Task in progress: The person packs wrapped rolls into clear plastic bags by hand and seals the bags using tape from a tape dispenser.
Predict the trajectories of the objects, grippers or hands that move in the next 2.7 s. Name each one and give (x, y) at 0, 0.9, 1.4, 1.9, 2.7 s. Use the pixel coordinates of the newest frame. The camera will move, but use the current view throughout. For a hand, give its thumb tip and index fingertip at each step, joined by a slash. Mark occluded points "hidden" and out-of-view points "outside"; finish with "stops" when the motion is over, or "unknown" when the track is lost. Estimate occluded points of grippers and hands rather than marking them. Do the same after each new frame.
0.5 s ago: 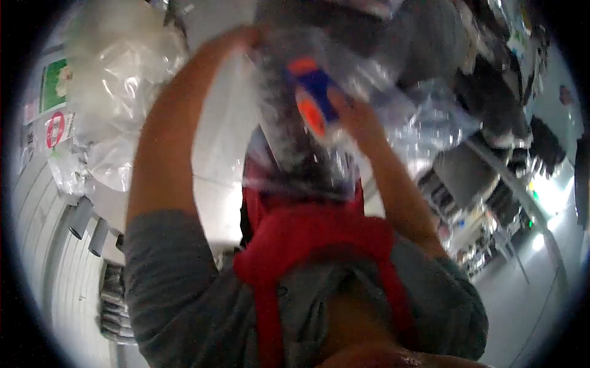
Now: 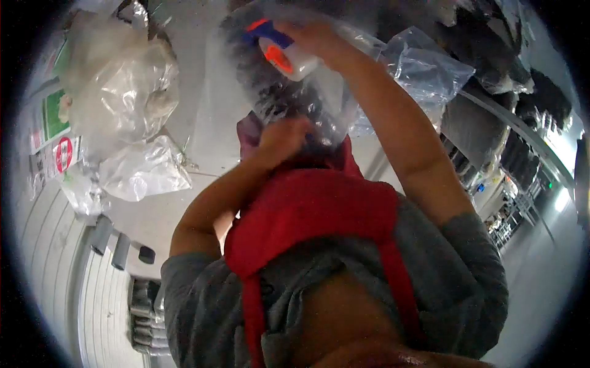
blue and orange tape dispenser: (279, 49) (337, 122) (312, 153) (378, 156) hidden
clear plastic bag of dark rolls: (286, 85) (297, 72) (300, 79) (303, 75) (282, 116)
left hand: (310, 132)/(307, 124) (300, 97)/(290, 102) (294, 96)/(278, 98) (240, 127)/(252, 103) (220, 159)/(222, 160)
right hand: (275, 29)/(288, 33) (354, 138)/(348, 124) (317, 147)/(319, 152) (384, 159)/(378, 160) (133, 313)/(114, 290)

